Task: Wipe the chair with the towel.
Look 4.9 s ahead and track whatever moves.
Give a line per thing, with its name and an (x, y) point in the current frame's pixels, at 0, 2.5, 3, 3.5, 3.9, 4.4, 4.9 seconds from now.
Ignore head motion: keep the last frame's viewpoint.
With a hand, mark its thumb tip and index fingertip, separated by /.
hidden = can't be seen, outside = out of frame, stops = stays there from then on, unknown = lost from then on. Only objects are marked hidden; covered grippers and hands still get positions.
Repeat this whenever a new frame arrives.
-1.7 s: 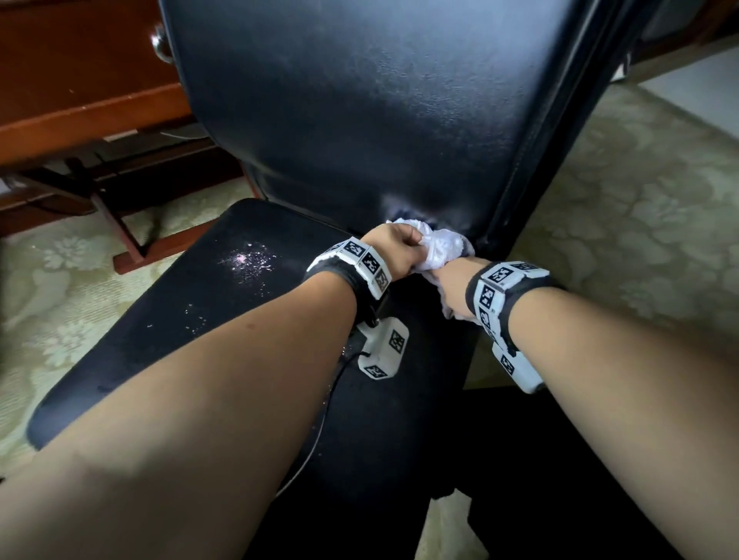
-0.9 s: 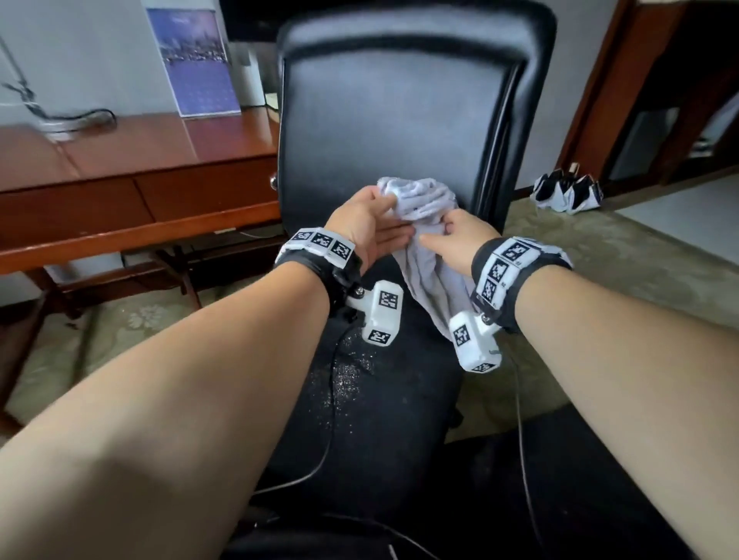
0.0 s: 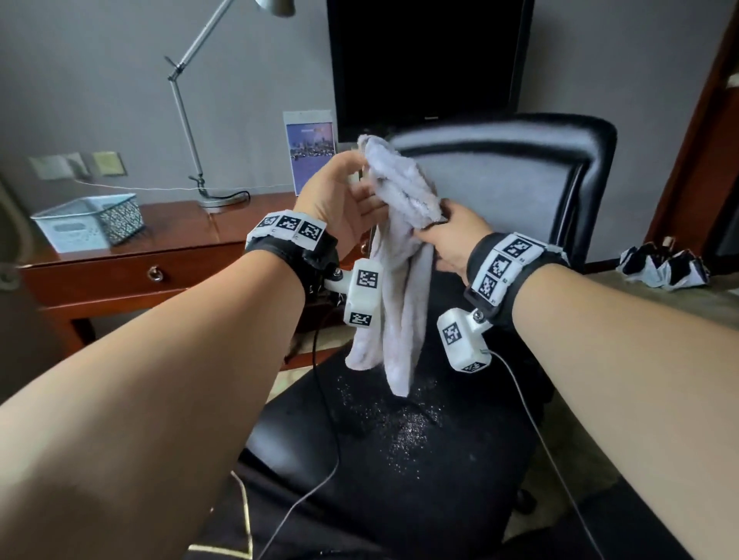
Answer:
white and lavender towel: (401, 242) (461, 329) (484, 322) (512, 401) (488, 390) (458, 391) (407, 355)
black leather office chair: (456, 300) (456, 300) (456, 300) (456, 300) (438, 363) (424, 356) (386, 341)
left hand: (372, 168)/(379, 169) (415, 268)/(413, 273) (470, 272)/(478, 302) (400, 347)/(399, 363) (335, 366)/(331, 377) (314, 356)/(305, 367) (289, 362)/(284, 386)

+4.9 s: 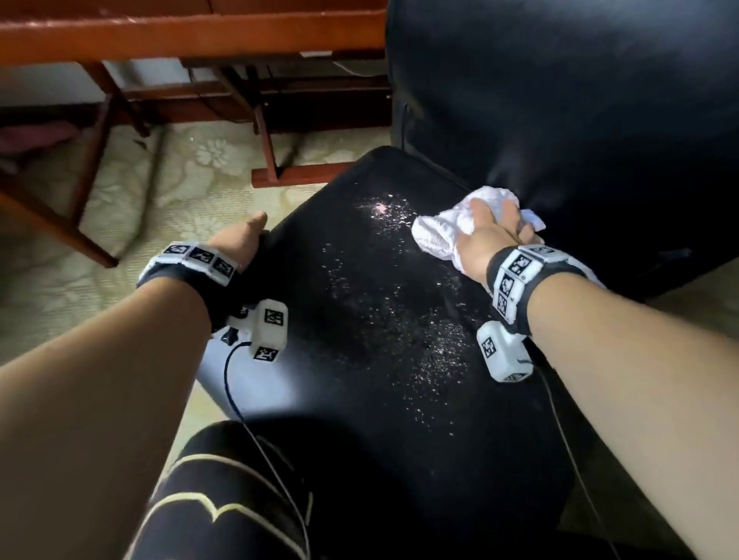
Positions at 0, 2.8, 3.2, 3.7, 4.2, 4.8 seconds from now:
white and lavender towel: (468, 222) (318, 226) (214, 254) (317, 256) (266, 254) (301, 244)
black leather office chair: (445, 202) (388, 210) (350, 202) (334, 202) (317, 210) (383, 205)
left hand: (266, 209)/(262, 240) (264, 338)/(242, 355) (276, 337)/(249, 363) (287, 325)/(259, 336) (274, 324)/(244, 322) (272, 320)/(249, 313)
right hand: (455, 235)/(474, 203) (319, 266)/(318, 229) (231, 259)/(199, 238) (315, 243)/(328, 205) (271, 277)/(253, 240) (338, 268)/(314, 241)

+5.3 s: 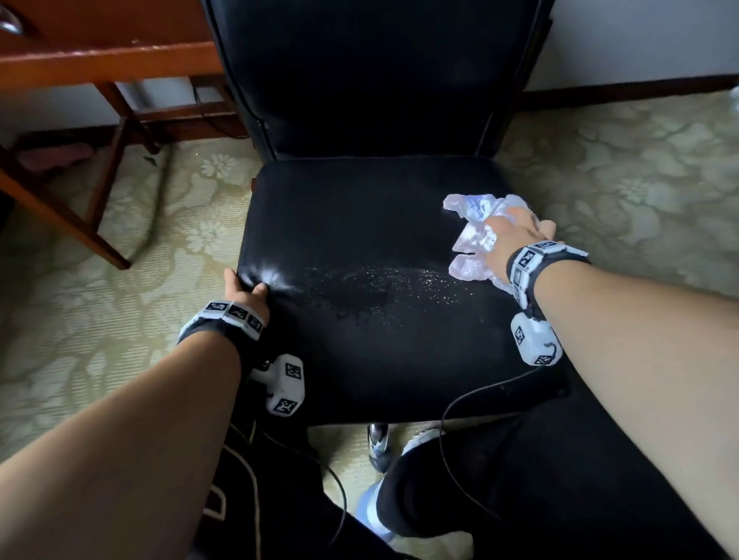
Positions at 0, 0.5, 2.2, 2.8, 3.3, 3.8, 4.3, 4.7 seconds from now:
white and lavender towel: (478, 234) (512, 200) (485, 197) (317, 237) (304, 260) (515, 272) (491, 308) (257, 309)
black leather office chair: (379, 179) (376, 178) (380, 175) (370, 172) (374, 178) (382, 176) (385, 183) (362, 186)
left hand: (264, 287)/(235, 283) (269, 261)/(235, 271) (264, 229)/(239, 257) (222, 234)/(263, 286) (244, 236)/(281, 282) (265, 261)/(252, 290) (211, 305)/(239, 346) (165, 314)/(241, 348)
right hand: (504, 266)/(488, 234) (515, 165)/(508, 190) (481, 193)/(481, 178) (301, 230)/(318, 189) (315, 292)/(293, 251) (510, 259)/(511, 245) (481, 320)/(484, 287) (265, 339)/(257, 307)

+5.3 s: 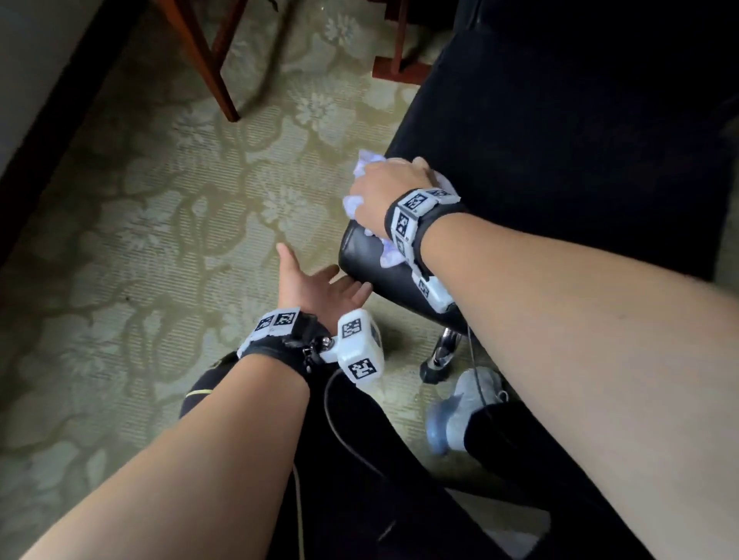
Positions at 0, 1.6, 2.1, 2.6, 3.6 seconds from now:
white and lavender towel: (369, 208) hidden hidden (436, 288) (521, 258)
black leather office chair: (572, 98) (587, 151) (577, 138) (577, 138) (601, 129)
left hand: (291, 237)/(345, 272) (400, 283)/(399, 302) (361, 295)/(387, 305) (327, 276)/(365, 292) (403, 198)/(419, 243)

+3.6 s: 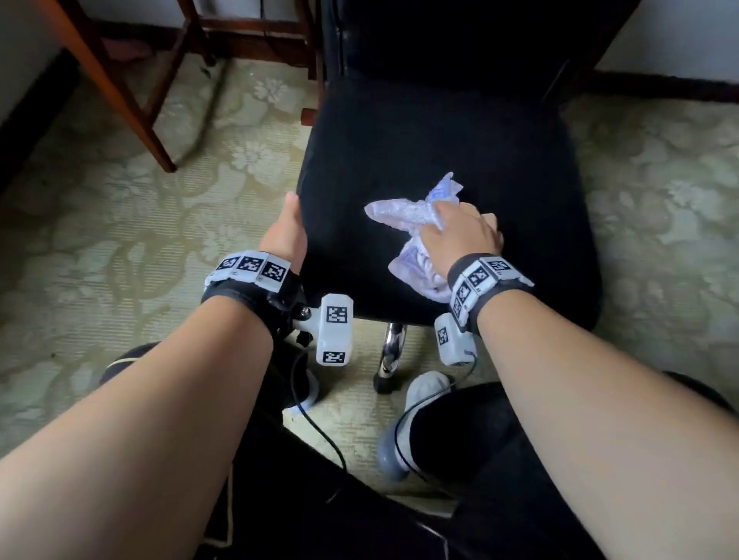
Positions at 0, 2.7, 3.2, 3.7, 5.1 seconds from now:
white and lavender towel: (418, 237) hidden (539, 254) (532, 270) (568, 211)
black leather office chair: (445, 115) (472, 110) (474, 110) (477, 109) (480, 108)
left hand: (295, 188)/(323, 232) (339, 162)/(296, 160) unknown

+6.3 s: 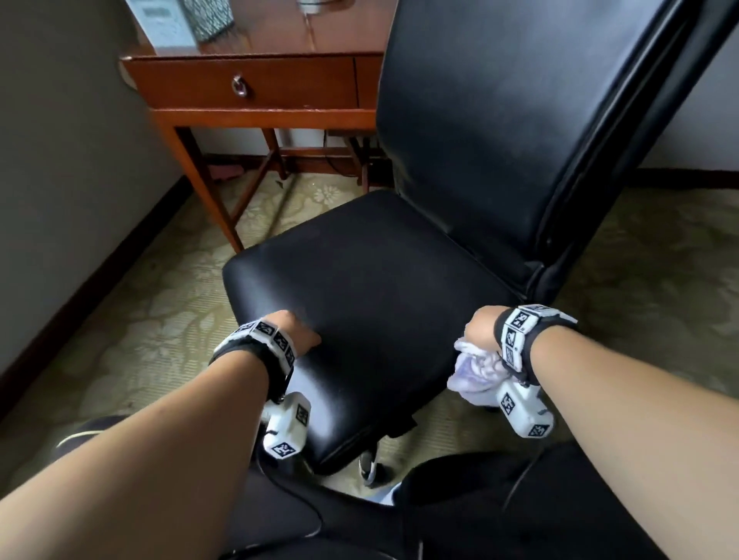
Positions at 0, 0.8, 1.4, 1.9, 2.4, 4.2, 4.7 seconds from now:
white and lavender towel: (478, 372) (328, 246) (265, 263) (390, 313) (420, 319) (206, 15) hidden
black leather office chair: (445, 248) (410, 243) (405, 223) (454, 246) (459, 244) (413, 359) (526, 447)
left hand: (314, 338)/(296, 337) (249, 270)/(248, 286) (242, 253)/(257, 285) (311, 351)/(298, 364) (374, 431)/(333, 335) (231, 148)/(241, 160) unknown
right hand: (456, 331)/(465, 339) (322, 255)/(323, 227) (248, 282)/(260, 271) (383, 293)/(380, 294) (405, 283)/(403, 284) outside unknown

